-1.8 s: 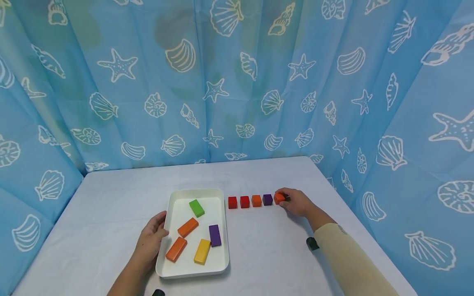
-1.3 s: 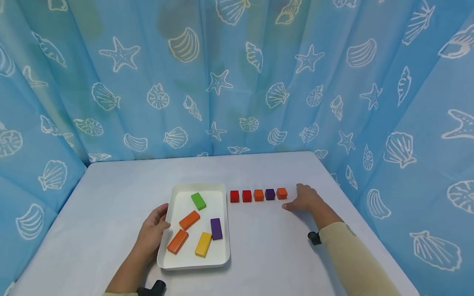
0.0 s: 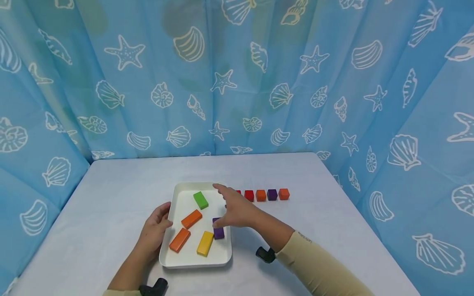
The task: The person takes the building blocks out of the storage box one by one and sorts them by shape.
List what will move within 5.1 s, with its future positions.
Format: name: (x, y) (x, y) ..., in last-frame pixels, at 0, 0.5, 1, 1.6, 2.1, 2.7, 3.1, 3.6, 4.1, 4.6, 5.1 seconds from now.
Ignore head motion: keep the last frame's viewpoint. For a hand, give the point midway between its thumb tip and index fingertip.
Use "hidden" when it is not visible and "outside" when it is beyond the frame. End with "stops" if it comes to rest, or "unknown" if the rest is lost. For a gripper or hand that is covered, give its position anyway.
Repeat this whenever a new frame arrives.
purple rectangular block: (218, 229) (212, 228) (205, 227) (205, 228) (212, 221) (234, 217) (245, 232) (242, 241) stops
right hand: (218, 203) (215, 221) (207, 223) (206, 226) (212, 219) (234, 215) (244, 229) (240, 239) stops

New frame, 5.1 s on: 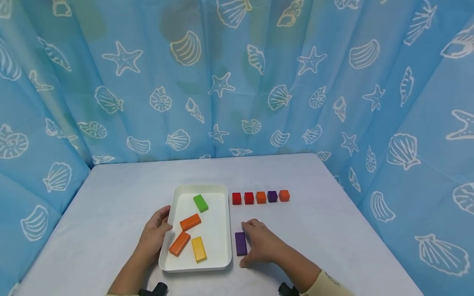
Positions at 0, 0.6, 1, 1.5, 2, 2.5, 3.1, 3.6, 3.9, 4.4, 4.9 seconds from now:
green rectangular block: (201, 203) (201, 203) (201, 203) (201, 203) (197, 208) (196, 205) (197, 203) (197, 199) (201, 197) (219, 206) (240, 226)
right hand: (243, 240) (237, 225) (220, 213) (202, 209) (200, 209) (202, 206) (201, 203) (200, 199) (203, 197) (221, 204) (240, 224)

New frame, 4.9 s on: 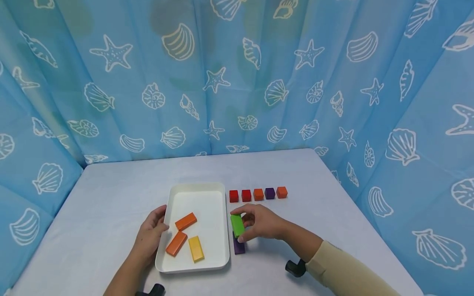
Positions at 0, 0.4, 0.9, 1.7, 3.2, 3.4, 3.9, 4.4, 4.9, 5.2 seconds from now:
green rectangular block: (238, 225) (249, 233) (255, 240) (255, 242) (254, 242) stops
right hand: (238, 223) (248, 230) (253, 237) (252, 240) (252, 239) (252, 238) (243, 232) (219, 223) (198, 225) (194, 222)

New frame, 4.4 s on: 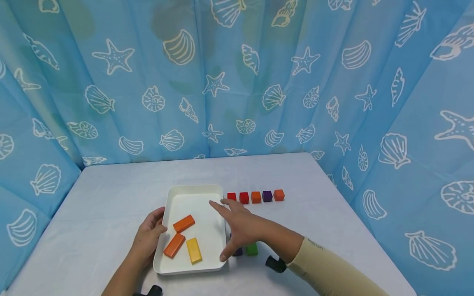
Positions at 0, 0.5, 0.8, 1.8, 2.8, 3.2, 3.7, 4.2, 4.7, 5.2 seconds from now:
orange rectangular block: (184, 224) (183, 223) (182, 223) (182, 223) (182, 215) (196, 217) (225, 225) (262, 233) (270, 238) (267, 240)
right hand: (217, 225) (196, 226) (193, 224) (186, 220) (186, 214) (198, 215) (226, 222) (260, 230) (266, 236) (265, 238)

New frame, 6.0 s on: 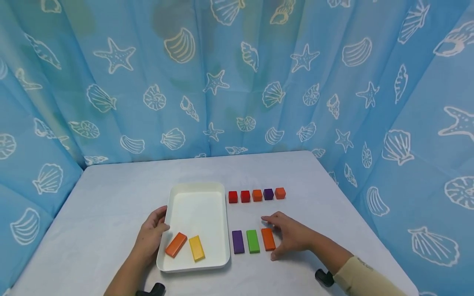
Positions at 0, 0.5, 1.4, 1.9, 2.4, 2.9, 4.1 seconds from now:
yellow rectangular block: (197, 248) (197, 248) (197, 248) (197, 248) (196, 249) (196, 248) (225, 226)
right hand: (267, 234) (266, 233) (225, 226) (199, 240) (196, 246) (197, 247) (225, 225)

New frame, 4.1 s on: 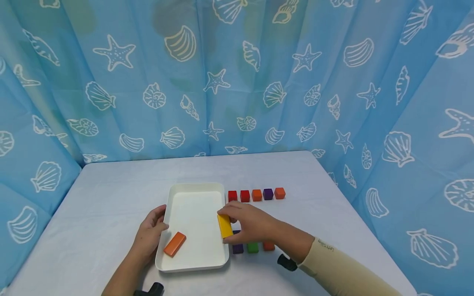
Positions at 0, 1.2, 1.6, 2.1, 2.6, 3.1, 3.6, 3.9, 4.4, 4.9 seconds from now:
yellow rectangular block: (225, 226) (280, 227) (281, 233) stops
right hand: (225, 226) (277, 227) (278, 234) (279, 235) (278, 233) (281, 233) (264, 216) (223, 206) (192, 216) (181, 241)

